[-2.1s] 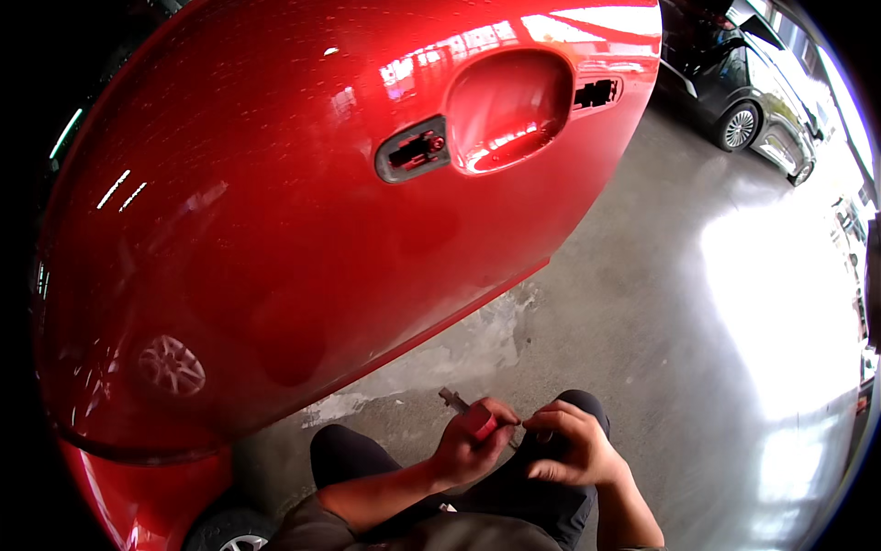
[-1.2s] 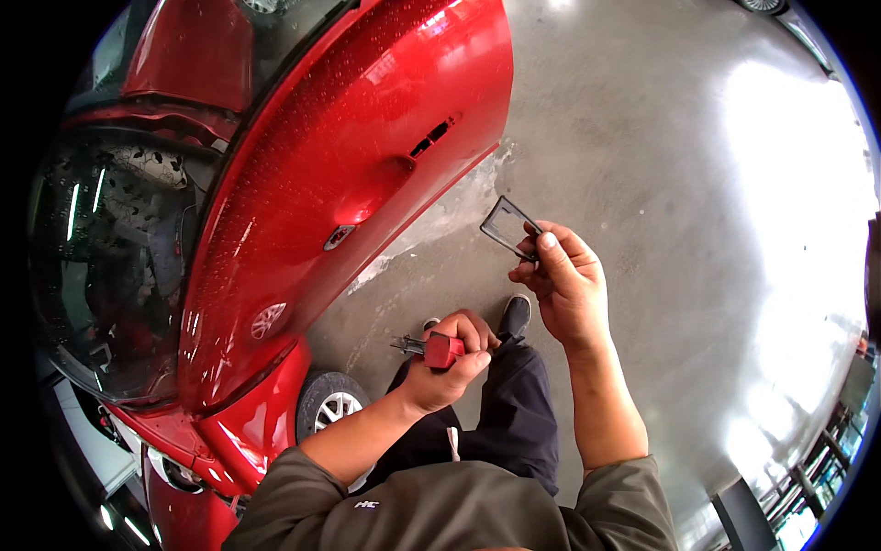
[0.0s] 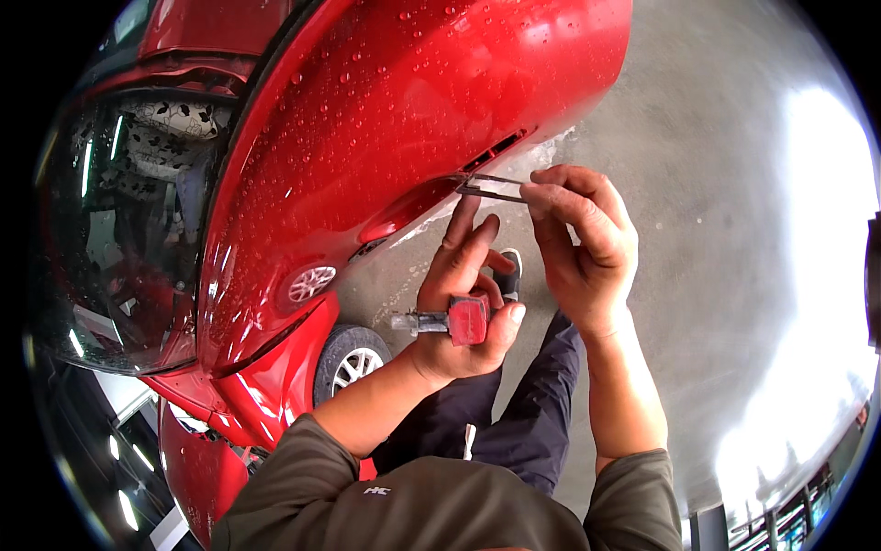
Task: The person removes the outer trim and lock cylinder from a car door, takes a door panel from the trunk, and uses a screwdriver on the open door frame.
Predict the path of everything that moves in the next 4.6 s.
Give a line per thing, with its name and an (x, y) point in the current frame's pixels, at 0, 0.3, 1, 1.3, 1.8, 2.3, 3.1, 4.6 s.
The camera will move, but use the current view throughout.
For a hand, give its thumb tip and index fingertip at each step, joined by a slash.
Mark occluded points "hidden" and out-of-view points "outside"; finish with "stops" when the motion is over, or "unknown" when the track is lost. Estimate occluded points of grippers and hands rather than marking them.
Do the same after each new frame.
red car door handle: (461, 321) (476, 324) (491, 321) (489, 322) (489, 320) (488, 316) (466, 309) (451, 313)
black rubber handle gasket: (494, 187) (486, 190) (480, 195) (475, 200) (475, 194) (476, 187) (495, 169) (490, 165)
left hand: (521, 310)/(494, 215) (528, 304)/(496, 209) (527, 298)/(484, 202) (527, 293)/(488, 215) (524, 286)/(484, 214) (517, 280)/(478, 214) (514, 285)/(482, 202) (501, 292)/(486, 205)
right hand: (537, 208)/(530, 188) (536, 219)/(525, 193) (531, 235)/(517, 195) (520, 264)/(512, 195) (521, 245)/(510, 184) (516, 224)/(510, 173) (495, 174)/(524, 146) (489, 171)/(520, 143)

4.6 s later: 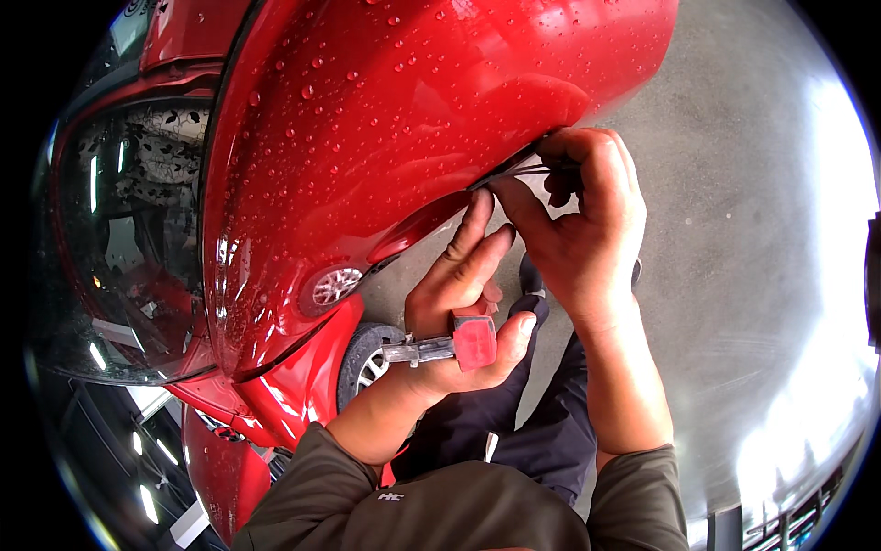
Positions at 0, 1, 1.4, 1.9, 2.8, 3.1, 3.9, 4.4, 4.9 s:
red car door handle: (468, 343) (475, 347) (473, 327) (481, 327) (579, 292) (556, 233) (558, 229) (550, 228) (549, 233)
black rubber handle gasket: (509, 174) (517, 161) (511, 160) (524, 155) (533, 135) (544, 110) (537, 120) (521, 131) (523, 145)
left hand: (523, 317)/(505, 221) (531, 311)/(505, 233) (525, 302)/(502, 213) (540, 299)/(514, 211) (593, 299)/(601, 275) (572, 243)/(570, 233) (570, 237)/(562, 236) (563, 241)/(558, 233) (561, 240)/(551, 241)
right hand: (508, 180)/(544, 148) (506, 180)/(572, 140) (531, 173)/(568, 143) (572, 151)/(586, 134) (608, 130)/(606, 103) (604, 125)/(605, 98) (593, 125)/(587, 102) (582, 124)/(580, 105) (582, 126)/(586, 120)

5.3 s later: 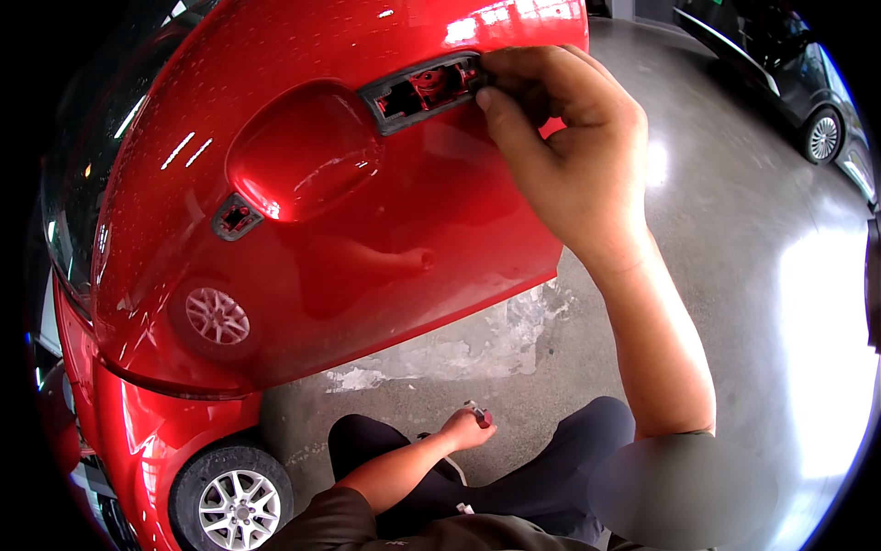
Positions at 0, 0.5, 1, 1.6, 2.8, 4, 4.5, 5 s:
left hand: (494, 428)/(486, 424) (491, 429)/(486, 422) (489, 425)/(479, 424) (491, 428)/(485, 423) (497, 423)/(491, 419) (487, 418)/(484, 412) (486, 429)/(484, 421) (495, 413)/(494, 402)
right hand: (501, 96)/(500, 72) (507, 99)/(503, 70) (497, 98)/(503, 71) (479, 97)/(481, 59) (443, 68)/(452, 46) unknown

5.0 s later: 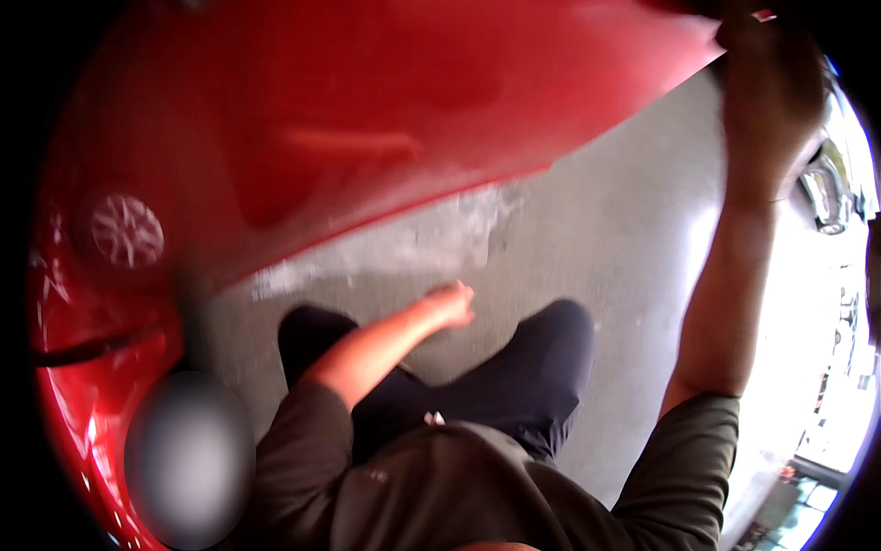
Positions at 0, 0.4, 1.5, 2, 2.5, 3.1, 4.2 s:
black rubber handle gasket: hidden outside outside outside outside outside (712, 13)
left hand: (461, 317)/(457, 303) (640, 166)/(724, 90) outside unknown
right hand: outside (737, 48)/(786, 37) (757, 61)/outside unknown

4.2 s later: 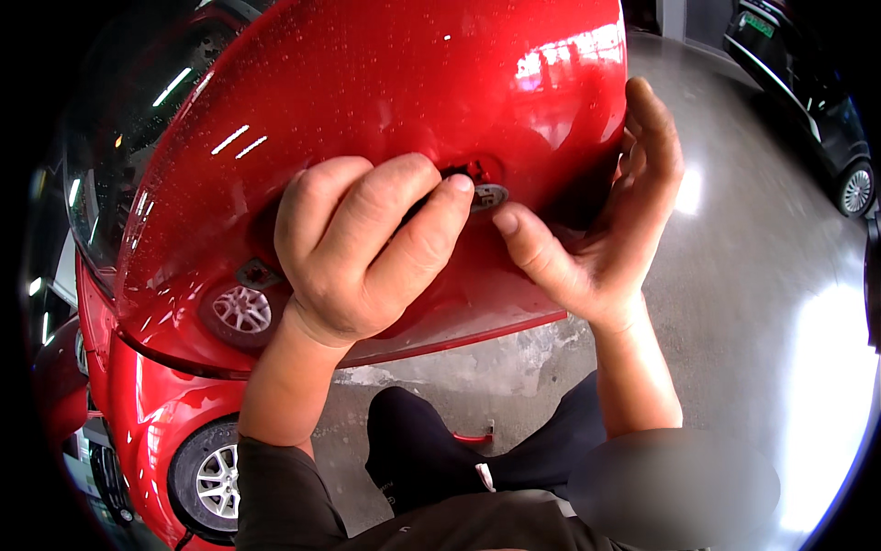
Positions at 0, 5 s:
left hand: (419, 196)/(455, 178) (441, 175)/(467, 153)

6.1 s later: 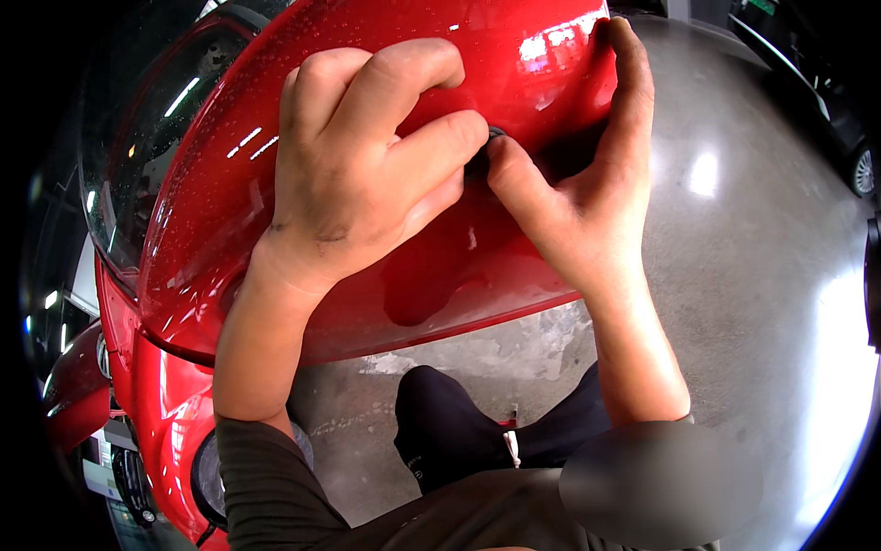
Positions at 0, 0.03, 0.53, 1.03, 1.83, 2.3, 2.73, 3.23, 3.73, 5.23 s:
red car door handle: (507, 423) (507, 423) (507, 423) (507, 423) (507, 423) (507, 423) (507, 423) (507, 423) (507, 423) (523, 527)
black rubber handle gasket: (485, 143) (484, 143) (490, 132) (469, 152) (470, 155) (488, 155) (486, 153) (490, 154) hidden (455, 254)
left hand: (439, 153)/(462, 127) (435, 154)/(461, 127) (429, 155)/(464, 126) (448, 243)/(468, 187) (413, 243)/(419, 182) (410, 238)/(425, 174) (399, 247)/(417, 194) (413, 265)/(421, 202) (472, 402)/(473, 394) outside/(510, 546)

